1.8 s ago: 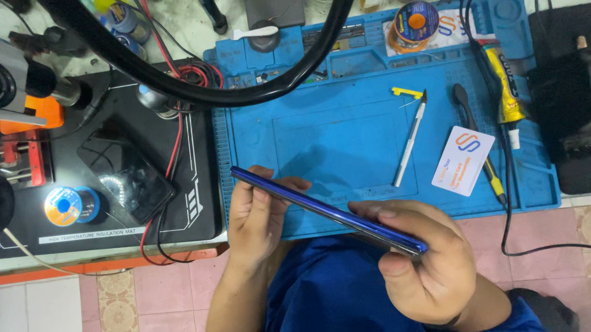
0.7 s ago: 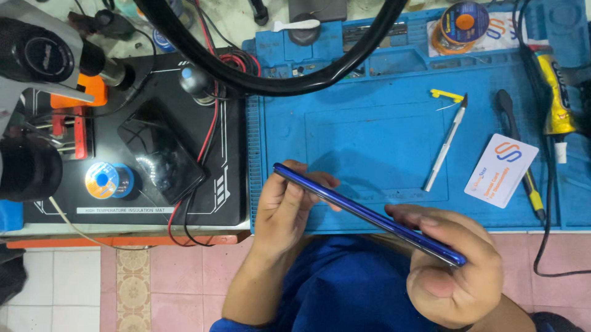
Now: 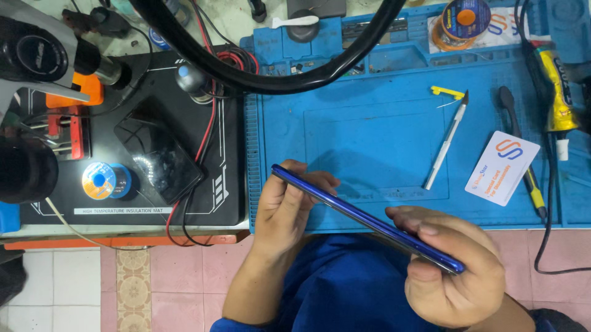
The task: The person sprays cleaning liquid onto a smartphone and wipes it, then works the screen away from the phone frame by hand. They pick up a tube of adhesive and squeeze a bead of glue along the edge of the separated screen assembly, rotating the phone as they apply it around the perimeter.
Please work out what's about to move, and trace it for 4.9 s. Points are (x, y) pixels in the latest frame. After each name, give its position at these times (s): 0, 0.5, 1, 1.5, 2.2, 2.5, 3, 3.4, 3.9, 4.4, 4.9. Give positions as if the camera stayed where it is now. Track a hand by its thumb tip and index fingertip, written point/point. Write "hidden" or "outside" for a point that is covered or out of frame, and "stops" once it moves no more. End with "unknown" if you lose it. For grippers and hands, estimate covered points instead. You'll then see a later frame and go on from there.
blue smartphone: (367, 219) (364, 219) (361, 217) (366, 212) (394, 209) (374, 207) (347, 188) (347, 191) (347, 189) (352, 192) (342, 182)
left hand: (294, 186)/(306, 166) (295, 189)/(305, 166) (293, 187)/(303, 167) (297, 184)/(309, 160) (321, 204)/(315, 155) (313, 190)/(311, 156) (291, 176)/(288, 152) (293, 179)/(288, 152) (297, 176)/(286, 145) (324, 191)/(285, 139) (321, 185)/(277, 143)
right hand: (414, 273)/(426, 228) (415, 265)/(421, 228) (415, 264)/(424, 226) (403, 250)/(438, 210) (433, 246)/(471, 210) (417, 251)/(442, 203) (401, 228)/(448, 211) (401, 230)/(440, 220) (399, 231)/(445, 219) (417, 220)/(394, 175) (388, 222)/(377, 172)

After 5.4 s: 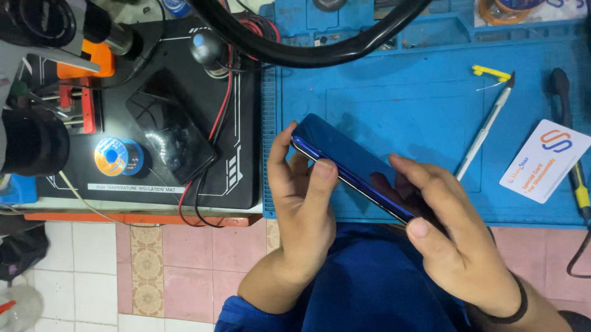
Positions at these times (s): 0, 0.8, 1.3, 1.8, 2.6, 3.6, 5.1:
blue smartphone: (356, 172) (367, 174) (399, 186) (374, 227) (380, 186) (347, 154) (340, 165)
left hand: (326, 166)/(295, 127) (336, 170)/(296, 129) (355, 204)/(335, 148) (362, 279)/(389, 183) (384, 254)/(390, 149) (393, 207)/(382, 150) (341, 169)/(341, 133)
right hand: (409, 219)/(400, 163) (420, 217)/(402, 165) (439, 214)/(442, 173) (366, 315)/(370, 200) (378, 279)/(446, 119) (408, 242)/(399, 148) (402, 231)/(413, 172)

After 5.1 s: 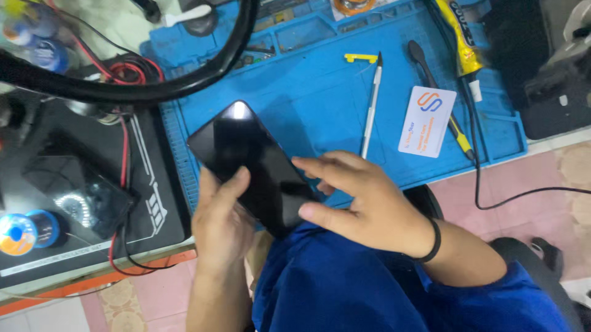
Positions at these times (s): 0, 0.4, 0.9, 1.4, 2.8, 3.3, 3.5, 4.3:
blue smartphone: (254, 169) (259, 182) (279, 180) (298, 181) (273, 159) (273, 159) (273, 159) (285, 164)
yellow and silver adhesive tube: (461, 37) (461, 37) (461, 37) (461, 37) (444, 155) (416, 205) (414, 174) (406, 72)
white glue tube cap: (476, 90) (476, 90) (476, 90) (476, 90) (338, 187) (322, 199) (310, 190) (223, 116)
silver craft knife: (371, 109) (355, 104) (478, 54) (466, 54) stops
left hand: (239, 173)/(235, 139) (260, 176)/(265, 151) (277, 188)/(287, 151) (295, 200)/(309, 160) (338, 196)/(330, 169) (303, 191)/(297, 203) (291, 195)/(282, 179) (286, 200)/(245, 127)
right hand: (306, 213)/(300, 158) (340, 135)/(355, 104) (473, 88)/(484, 79) (404, 132)/(412, 120) (387, 182)/(372, 150) (367, 215)/(350, 200) (357, 197)/(339, 175) (385, 89)/(413, 61)

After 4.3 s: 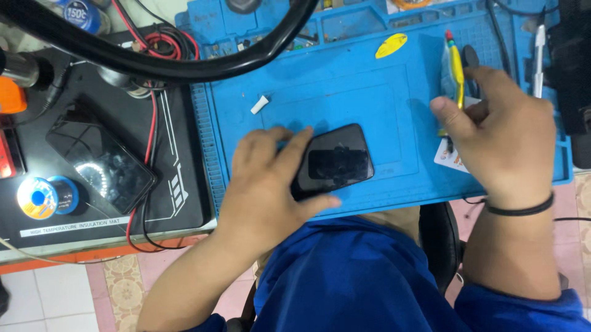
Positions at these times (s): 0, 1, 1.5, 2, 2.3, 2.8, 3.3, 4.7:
blue smartphone: (323, 164) (287, 177) (240, 192) (240, 185) (251, 179) (249, 180) (284, 185) (321, 188)
yellow and silver adhesive tube: (452, 85) (415, 84) stops
left hand: (329, 202)/(302, 128) (291, 227)/(229, 155) (244, 204)/(159, 165) (248, 198)/(162, 154) (261, 193)/(182, 146) (273, 204)/(201, 157) (281, 209)/(224, 154) (333, 214)/(308, 163)
right hand: (439, 104)/(472, 80) outside/(346, 1) outside outside outside outside outside (376, 213)/(363, 196)

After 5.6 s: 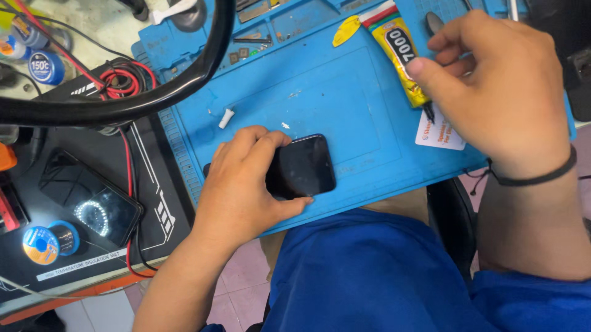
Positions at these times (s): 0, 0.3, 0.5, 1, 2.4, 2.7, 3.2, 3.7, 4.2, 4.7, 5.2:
blue smartphone: (288, 169) (289, 170) (287, 165) (301, 138) stops
yellow and silver adhesive tube: (400, 53) (400, 44) (447, 52) (419, 80) (396, 88) (400, 87) (392, 90) (396, 90) (400, 90) (403, 93) (403, 95)
left hand: (303, 203)/(285, 141) (303, 204)/(287, 142) (303, 200)/(285, 137) (320, 173)/(301, 108) (322, 167)/(289, 98) (321, 167)/(286, 100) stops
right hand: (407, 74)/(434, 51) (396, 69)/(425, 43) (436, 64)/(431, 44) (389, 72)/(394, 62) (379, 72)/(380, 66) (381, 70)/(380, 63) (376, 73)/(375, 65) (377, 75)/(379, 69) (378, 75)/(380, 69) (383, 77)/(384, 71) (378, 77)/(381, 69)

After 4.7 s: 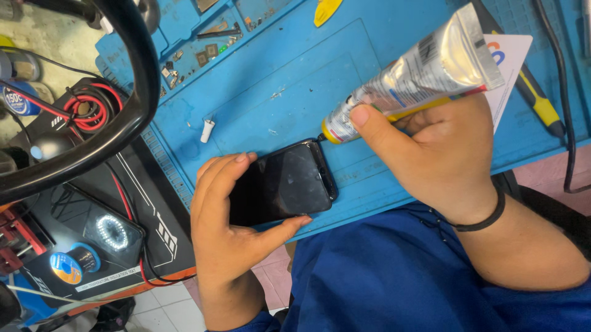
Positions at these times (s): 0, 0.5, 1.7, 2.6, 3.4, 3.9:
blue smartphone: (274, 185) (273, 186) (267, 190) (263, 194) stops
yellow and silver adhesive tube: (414, 80) (411, 84) (407, 88) (405, 95) (404, 97) (401, 99)
left hand: (307, 215)/(247, 157) (306, 217)/(245, 159) (301, 219)/(240, 163) (299, 223)/(236, 166) stops
right hand: (360, 116)/(363, 106) (354, 117)/(358, 104) (355, 123)/(357, 108) (355, 130)/(361, 118) (353, 132)/(357, 121) (352, 133)/(356, 123)

